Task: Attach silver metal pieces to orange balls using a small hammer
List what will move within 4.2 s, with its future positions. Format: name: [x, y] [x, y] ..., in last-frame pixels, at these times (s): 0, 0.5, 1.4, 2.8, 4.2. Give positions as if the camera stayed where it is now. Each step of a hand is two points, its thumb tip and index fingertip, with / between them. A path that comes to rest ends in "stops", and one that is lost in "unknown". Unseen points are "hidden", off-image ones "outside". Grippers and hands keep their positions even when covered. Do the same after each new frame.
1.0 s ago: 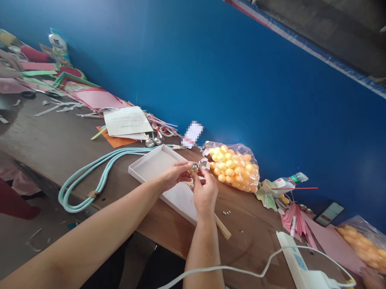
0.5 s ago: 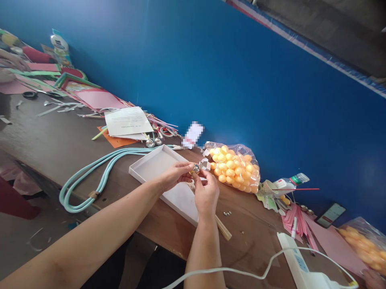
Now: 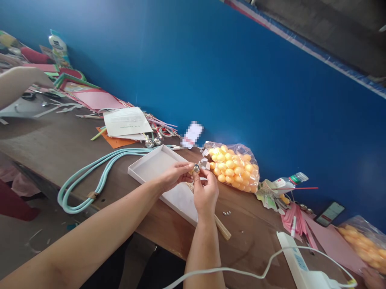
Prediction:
left hand: [195, 164]/[200, 169] [196, 164]/[199, 168] [196, 165]/[198, 168] [198, 166]/[196, 166] [194, 164]/[192, 167]
right hand: [196, 172]/[199, 168] [197, 172]/[199, 167] [193, 171]/[198, 168] [192, 173]/[196, 166] [233, 210]/[231, 210]

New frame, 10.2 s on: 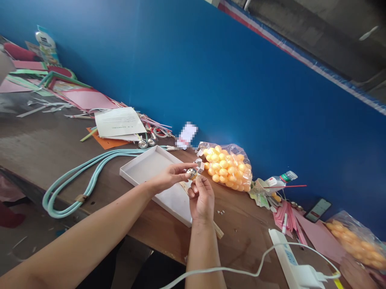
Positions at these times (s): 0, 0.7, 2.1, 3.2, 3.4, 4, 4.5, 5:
orange ball with silver metal cap: [191, 174] [191, 174] [179, 161] stops
small wooden-handled hammer: [217, 230] [217, 230] [184, 184] [201, 169] [199, 169] [195, 170] stops
left hand: [192, 175]/[198, 166] [192, 176]/[198, 168] [182, 159]/[182, 153] stops
right hand: [198, 177]/[198, 179] [196, 177]/[197, 180] [177, 189]/[185, 186] [197, 178]/[202, 166] [196, 178]/[199, 167] [192, 178]/[194, 168] [195, 180]/[196, 170] [196, 180]/[197, 171]

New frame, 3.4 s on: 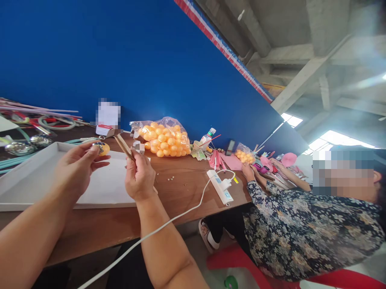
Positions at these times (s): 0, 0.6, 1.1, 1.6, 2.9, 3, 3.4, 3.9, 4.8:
orange ball with silver metal cap: [103, 149] [105, 149] [105, 148] [102, 149] [93, 148] [92, 149] [95, 149] [96, 151] [93, 155]
small wooden-handled hammer: [127, 150] [122, 154] [123, 152] [124, 153] [120, 155] [117, 157] [119, 156] [118, 157] [116, 160]
left hand: [100, 146]/[102, 142] [103, 147]/[105, 144] [103, 147]/[104, 140] [102, 146]/[103, 141] [89, 142]/[93, 137] [88, 142]/[91, 138] [88, 142]/[93, 138] [89, 144]/[92, 141] [90, 145]/[92, 142]
right hand: [129, 161]/[130, 149] [125, 162]/[125, 152] [129, 163]/[128, 153] [130, 163]/[129, 154] [127, 165]/[126, 156] [125, 165]/[124, 158] [126, 164]/[126, 157] [127, 165]/[125, 158] [125, 167]/[122, 162]

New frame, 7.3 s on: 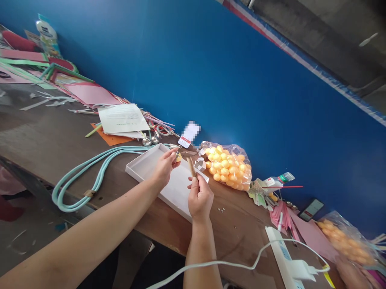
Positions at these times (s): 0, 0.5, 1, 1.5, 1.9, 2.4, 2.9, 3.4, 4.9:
orange ball with silver metal cap: [177, 157] [175, 158] [174, 157] [175, 157] [175, 157] [178, 159] [181, 161] [182, 164] [184, 166]
small wooden-handled hammer: [193, 169] [195, 174] [192, 183] [214, 213] stops
tiny silver pin: hidden hidden hidden hidden hidden [222, 184] [191, 170] stops
left hand: [177, 152]/[179, 149] [175, 151]/[176, 149] [173, 150]/[174, 149] [174, 152]/[176, 149] [175, 152]/[177, 150] [179, 154]/[180, 152] [181, 155]/[182, 154] [182, 157]/[184, 156] [185, 158]/[187, 158]
right hand: [195, 180]/[193, 172] [197, 180]/[197, 174] [201, 180]/[200, 174] [229, 208]/[226, 207] [221, 208]/[220, 210] [225, 188]/[223, 186] [193, 169]/[192, 171] stops

